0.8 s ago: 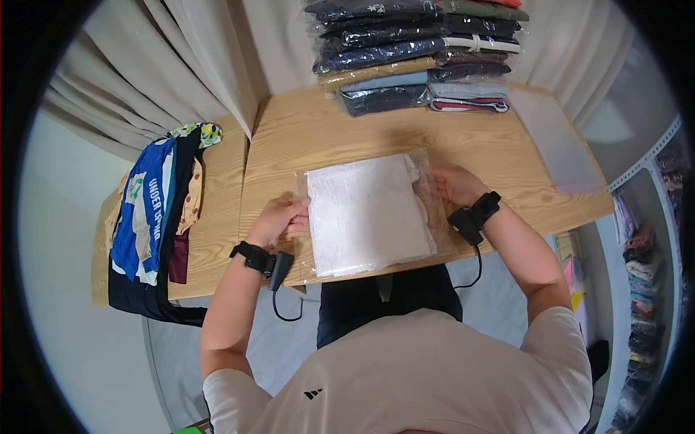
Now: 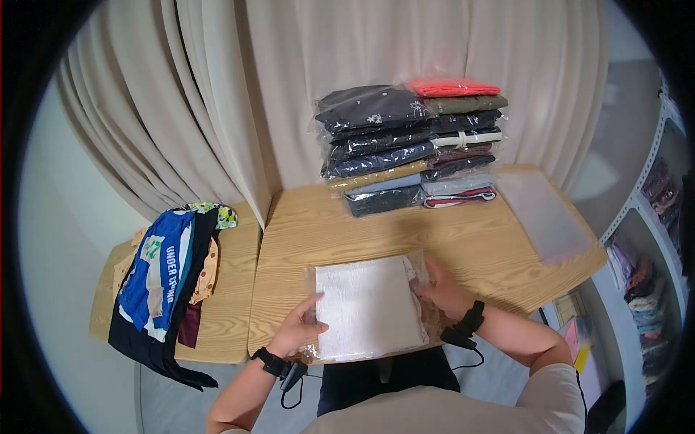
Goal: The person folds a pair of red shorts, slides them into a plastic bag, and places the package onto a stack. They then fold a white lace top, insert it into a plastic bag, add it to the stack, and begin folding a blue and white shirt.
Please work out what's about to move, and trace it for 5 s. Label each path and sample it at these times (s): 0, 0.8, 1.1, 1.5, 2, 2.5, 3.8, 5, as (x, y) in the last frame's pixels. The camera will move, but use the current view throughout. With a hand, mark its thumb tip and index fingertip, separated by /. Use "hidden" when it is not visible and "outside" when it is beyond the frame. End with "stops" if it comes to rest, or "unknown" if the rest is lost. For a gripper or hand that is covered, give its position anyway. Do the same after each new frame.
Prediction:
white top in clear plastic bag: (367, 307) (363, 113) (366, 100) stops
blue and white shirt: (157, 271) (157, 271) (157, 271) (157, 271) (157, 271) (157, 271) (144, 244) (266, 321)
left hand: (327, 325)/(317, 286) (306, 117)/(300, 91) (325, 101)/(317, 94) (325, 98)/(318, 91) (254, 148)/(257, 147) (218, 267)/(219, 265) (122, 236)/(126, 235) (224, 343)/(210, 322)
right hand: (420, 286)/(419, 268) (420, 80)/(412, 68) (412, 67)/(412, 63) (390, 115)/(372, 99) (390, 122)/(371, 97) (351, 238)/(345, 207) (318, 293)/(310, 297) (352, 276)/(344, 277)

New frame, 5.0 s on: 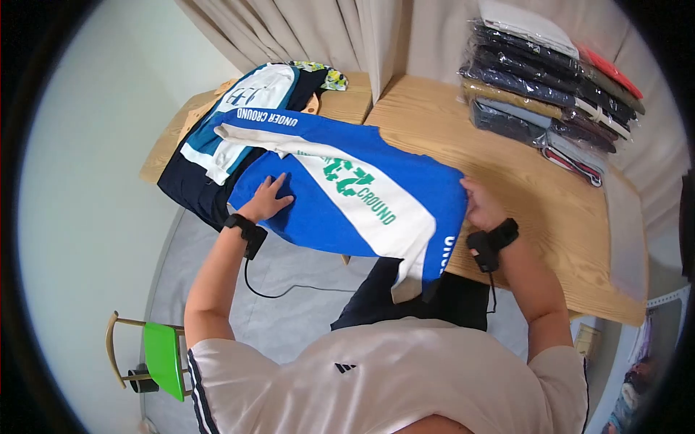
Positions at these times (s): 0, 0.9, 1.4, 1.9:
blue and white shirt: (347, 190) (464, 218) (453, 212) (464, 208)
left hand: (292, 199)/(285, 173) (425, 207)/(434, 171) (393, 204)/(400, 167) (383, 171)/(401, 134)
right hand: (460, 179)/(451, 176) (554, 190)/(551, 182) (502, 164)/(507, 160) (553, 165)/(551, 162)

